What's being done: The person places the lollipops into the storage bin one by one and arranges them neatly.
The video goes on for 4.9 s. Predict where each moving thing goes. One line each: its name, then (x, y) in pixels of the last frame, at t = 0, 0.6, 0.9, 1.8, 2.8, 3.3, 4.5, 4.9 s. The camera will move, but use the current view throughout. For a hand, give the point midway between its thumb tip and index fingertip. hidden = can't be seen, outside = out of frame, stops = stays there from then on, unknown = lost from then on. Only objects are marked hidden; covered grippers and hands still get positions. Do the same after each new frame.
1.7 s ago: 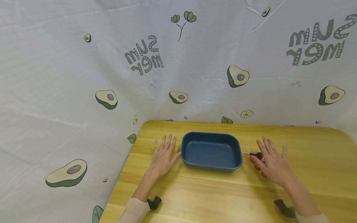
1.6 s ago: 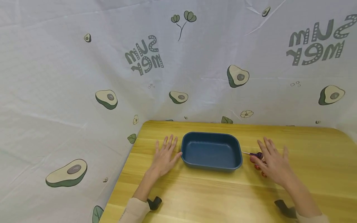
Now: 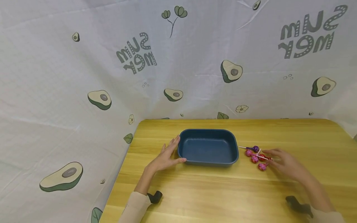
red lollipop: (263, 157) (263, 157) (264, 156) (251, 141) (199, 143) (189, 148) (185, 149) (185, 150)
right hand: (274, 158) (270, 159) (272, 159) (259, 142) (207, 142) (197, 148) stops

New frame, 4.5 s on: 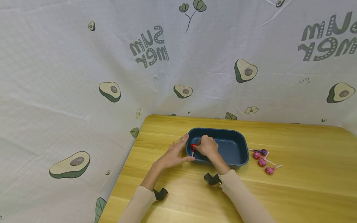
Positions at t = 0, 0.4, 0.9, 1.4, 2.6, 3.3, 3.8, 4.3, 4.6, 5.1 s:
purple lollipop: (261, 152) (261, 152) (261, 152) (261, 152) (261, 152) (262, 151) (262, 149) (261, 138) (254, 131) (225, 136)
right hand: (202, 149) (203, 149) (210, 147) (221, 142) (274, 150) (274, 153) (274, 152) (272, 140) (263, 132) (234, 136)

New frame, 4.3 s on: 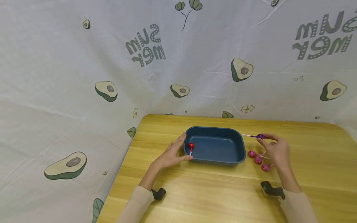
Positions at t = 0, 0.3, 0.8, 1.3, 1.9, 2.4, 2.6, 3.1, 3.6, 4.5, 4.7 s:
purple lollipop: (258, 136) (250, 129) (222, 135) (203, 145) (198, 147) stops
right hand: (268, 138) (260, 130) (231, 134) (211, 144) (205, 147) (204, 147) (203, 147) (204, 147) (209, 141) (265, 151) (274, 160)

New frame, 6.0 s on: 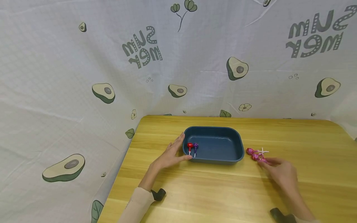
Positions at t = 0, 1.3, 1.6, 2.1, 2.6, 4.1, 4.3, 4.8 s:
pink lollipop: (263, 159) (241, 133) (230, 131) (212, 133) (202, 143) (200, 149) stops
right hand: (271, 161) (251, 136) (242, 130) (221, 131) (209, 140) (206, 145) (207, 143) (218, 134)

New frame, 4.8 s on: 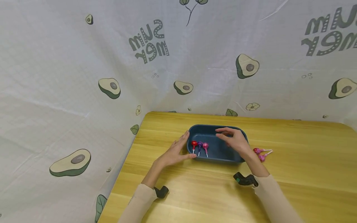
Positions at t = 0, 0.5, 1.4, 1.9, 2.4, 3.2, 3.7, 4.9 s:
pink lollipop: (263, 157) (263, 157) (263, 156) (269, 154) (267, 141) (246, 134) (234, 131) (212, 147)
right hand: (224, 133) (259, 139) (271, 158) (278, 156) (276, 143) (255, 135) (244, 129) (219, 143)

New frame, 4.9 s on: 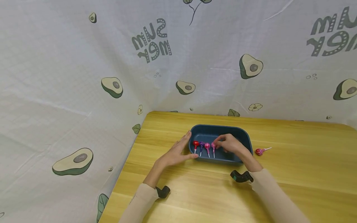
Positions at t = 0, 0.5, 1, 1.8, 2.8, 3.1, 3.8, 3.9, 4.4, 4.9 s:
dark pink lollipop: (261, 151) (261, 151) (261, 151) (261, 151) (261, 152) (261, 150) (263, 145) (264, 143) (256, 132) (235, 133)
right hand: (221, 144) (221, 145) (221, 145) (223, 143) (267, 148) (268, 152) (272, 147) (272, 144) (266, 133) (245, 131)

